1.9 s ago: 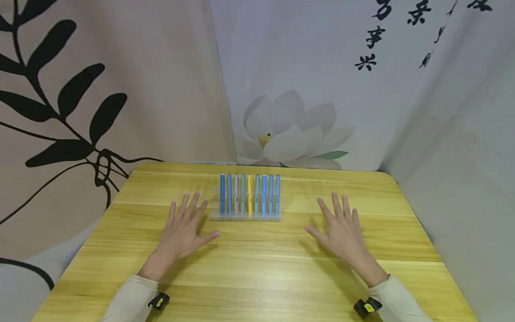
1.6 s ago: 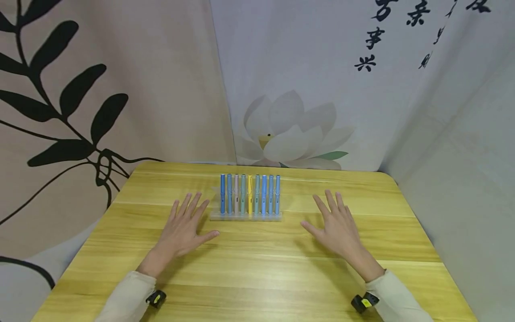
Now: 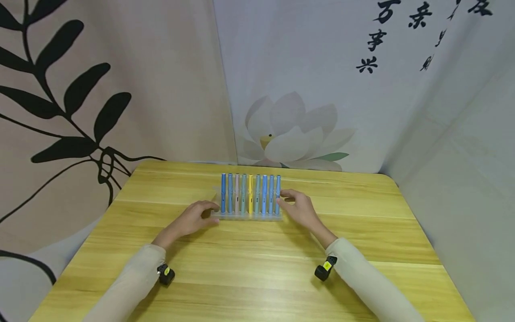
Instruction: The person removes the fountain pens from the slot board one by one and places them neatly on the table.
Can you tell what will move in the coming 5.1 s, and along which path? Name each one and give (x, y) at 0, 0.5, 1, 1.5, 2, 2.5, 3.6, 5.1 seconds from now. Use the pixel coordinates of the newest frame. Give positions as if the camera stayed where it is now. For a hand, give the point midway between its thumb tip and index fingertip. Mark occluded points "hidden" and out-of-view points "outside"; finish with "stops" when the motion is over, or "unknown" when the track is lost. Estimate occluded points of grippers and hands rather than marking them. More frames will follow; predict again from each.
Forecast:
blue fountain pen: (278, 195) (278, 195) (278, 194) (279, 191) (287, 189) (298, 194) (311, 206) (313, 216)
right hand: (273, 195) (271, 196) (271, 197) (274, 191) (280, 189) (292, 193) (305, 204) (308, 214)

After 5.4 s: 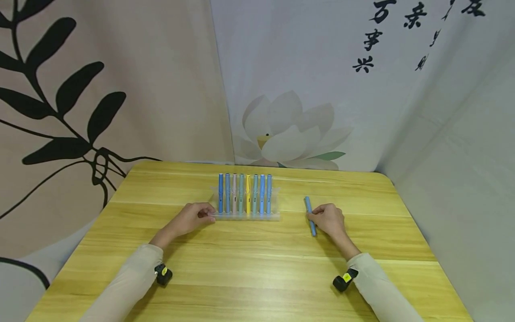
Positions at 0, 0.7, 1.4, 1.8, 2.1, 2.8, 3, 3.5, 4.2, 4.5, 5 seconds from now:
blue fountain pen: (269, 194) (269, 194) (269, 194) (269, 194) (269, 194) (269, 195) (269, 194) (269, 195) (271, 192) (276, 190) (291, 191)
right hand: (305, 215) (304, 214) (292, 200) (278, 201) (269, 200) (262, 199) (262, 199) (262, 199) (264, 195) (269, 193) (284, 194)

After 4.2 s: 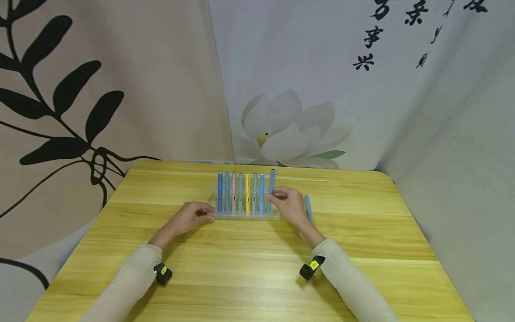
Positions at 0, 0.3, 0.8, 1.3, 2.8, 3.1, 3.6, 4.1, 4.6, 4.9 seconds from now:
blue fountain pen: (270, 191) (276, 189) (292, 191) (303, 193) (320, 209) (320, 212) (321, 214) (320, 215) stops
right hand: (264, 194) (269, 192) (283, 194) (294, 195) (312, 209) (312, 211) stops

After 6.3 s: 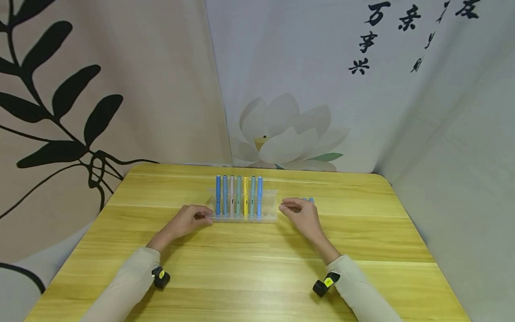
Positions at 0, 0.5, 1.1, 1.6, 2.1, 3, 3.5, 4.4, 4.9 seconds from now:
bright blue fountain pen: (260, 196) (260, 196) (260, 196) (260, 196) (261, 195) (275, 191) (289, 191) (314, 202) (323, 208)
right hand: (276, 204) (262, 201) (255, 201) (254, 202) (255, 199) (268, 194) (283, 195) (308, 204) (316, 210)

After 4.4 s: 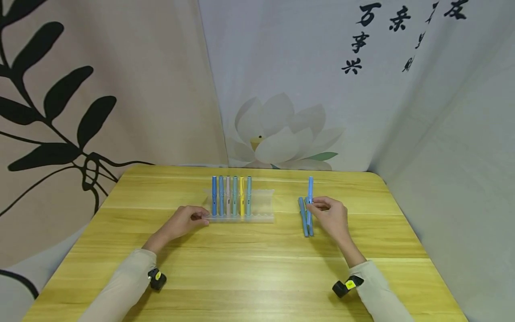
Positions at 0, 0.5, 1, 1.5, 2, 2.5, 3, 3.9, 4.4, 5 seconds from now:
bright blue fountain pen: (310, 200) (318, 206) (320, 212) (318, 216) stops
right hand: (304, 203) (312, 209) (315, 214) (314, 217) (313, 217) (312, 217) (309, 207) (273, 198) (254, 200) (245, 200)

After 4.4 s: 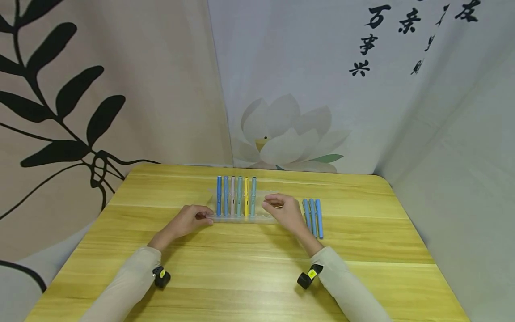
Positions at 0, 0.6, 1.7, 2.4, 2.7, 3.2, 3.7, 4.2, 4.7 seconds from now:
pale green fountain pen: (253, 196) (253, 196) (254, 197) (259, 192) (266, 192) (283, 192) (300, 196) (316, 201) (328, 207)
right hand: (259, 201) (249, 200) (248, 200) (253, 194) (260, 194) (276, 195) (294, 198) (310, 201) (322, 209)

